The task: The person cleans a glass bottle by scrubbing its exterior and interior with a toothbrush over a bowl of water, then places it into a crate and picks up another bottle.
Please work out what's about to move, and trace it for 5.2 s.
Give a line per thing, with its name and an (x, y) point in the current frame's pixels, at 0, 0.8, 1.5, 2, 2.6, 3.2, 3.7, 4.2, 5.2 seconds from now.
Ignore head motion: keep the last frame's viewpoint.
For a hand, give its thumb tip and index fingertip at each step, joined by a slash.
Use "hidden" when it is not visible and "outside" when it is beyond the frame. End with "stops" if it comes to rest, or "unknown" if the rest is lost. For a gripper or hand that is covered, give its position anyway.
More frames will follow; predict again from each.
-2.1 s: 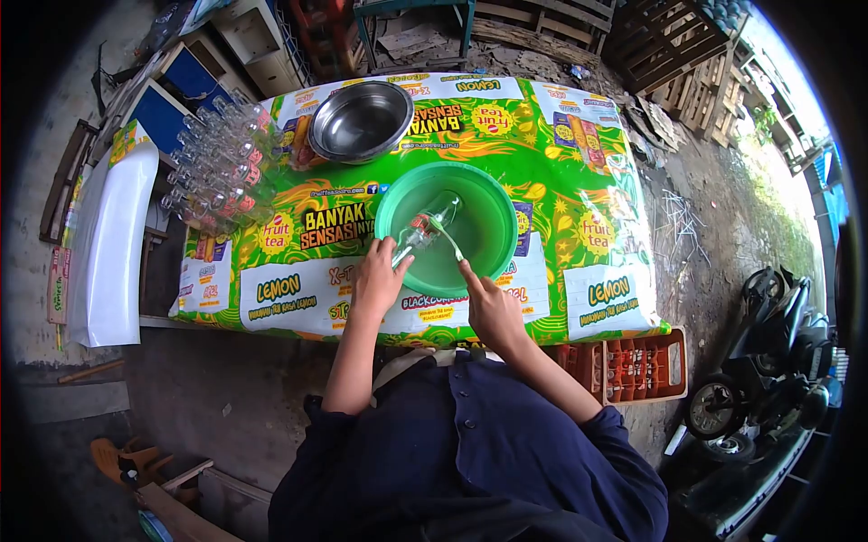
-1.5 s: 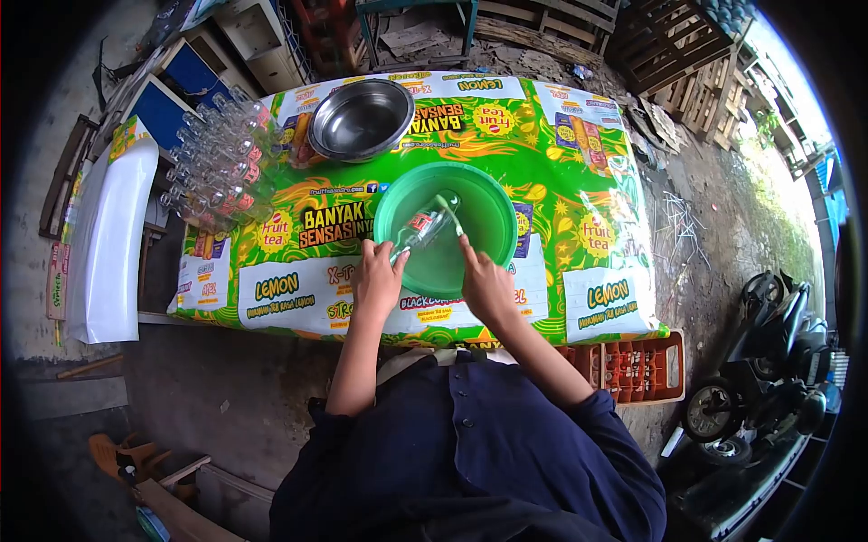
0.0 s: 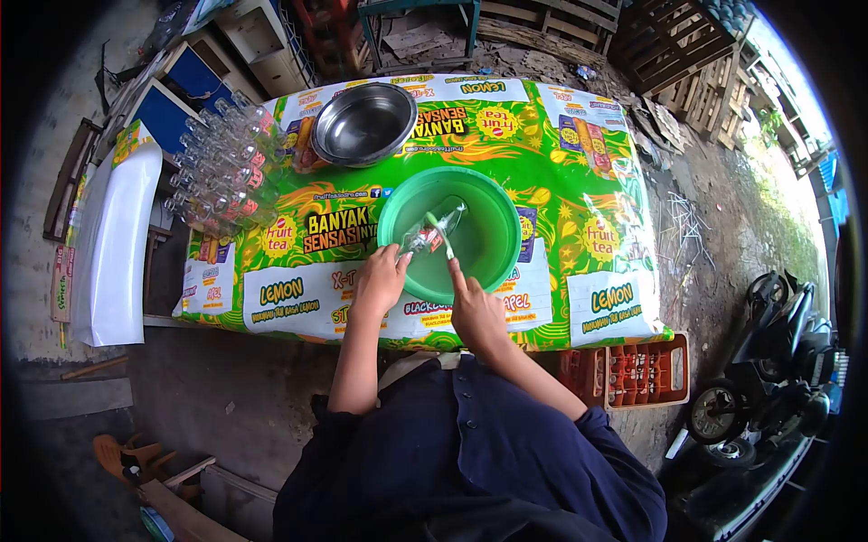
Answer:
clear glass bottle with red label: (434, 229) (432, 229) (434, 236) stops
green and white toothbrush: (446, 243) (441, 255) (487, 257) (494, 224) (493, 239) (501, 227) (495, 231) (501, 219) (505, 229)
left hand: (408, 255)/(395, 248) (404, 249)/(400, 240) (414, 262)/(400, 238) (408, 285)/(401, 249) stops
right hand: (463, 298)/(458, 261) (465, 308)/(454, 270) (498, 291)/(495, 268) (506, 244)/(503, 232) (508, 255)/(503, 244) (517, 252)/(511, 235) (507, 253)/(502, 236) (516, 250)/(513, 232) (518, 268)/(515, 244)

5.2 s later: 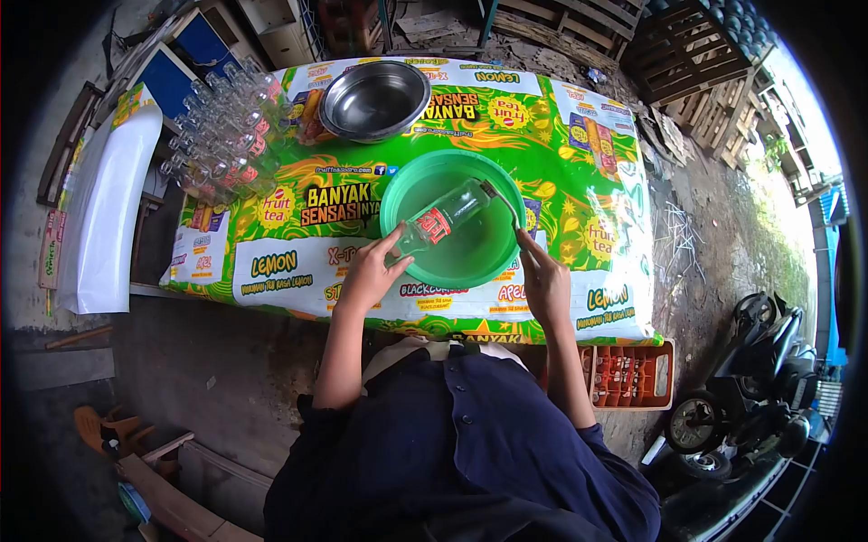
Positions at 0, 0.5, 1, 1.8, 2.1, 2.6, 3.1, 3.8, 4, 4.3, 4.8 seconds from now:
clear glass bottle with red label: (438, 222) (440, 222) (437, 219) (439, 220) (437, 219) (439, 223) (435, 203) (327, 212) (302, 221) (328, 224) (343, 229)
green and white toothbrush: (514, 217) (518, 222) (512, 226) (512, 232) (496, 233) (510, 179) (463, 130) (460, 159) (471, 229) (475, 252) (467, 231)
left hand: (410, 261)/(404, 222) (410, 260)/(404, 221) (410, 260)/(402, 221) (411, 260)/(403, 221) (410, 260)/(402, 222) (408, 258)/(402, 222) (404, 218)/(401, 181) (323, 199)/(315, 179) (306, 217)/(297, 203) (338, 223)/(327, 211) (362, 233)/(341, 217)
right hand: (524, 257)/(522, 233) (527, 263)/(524, 239) (519, 263)/(519, 246) (520, 260)/(519, 251) (506, 249)/(500, 238) (510, 213)/(516, 204) (443, 231)/(455, 179) (471, 201)/(486, 209) (494, 243)/(499, 240) (501, 265)/(503, 263) (508, 243)/(509, 245)

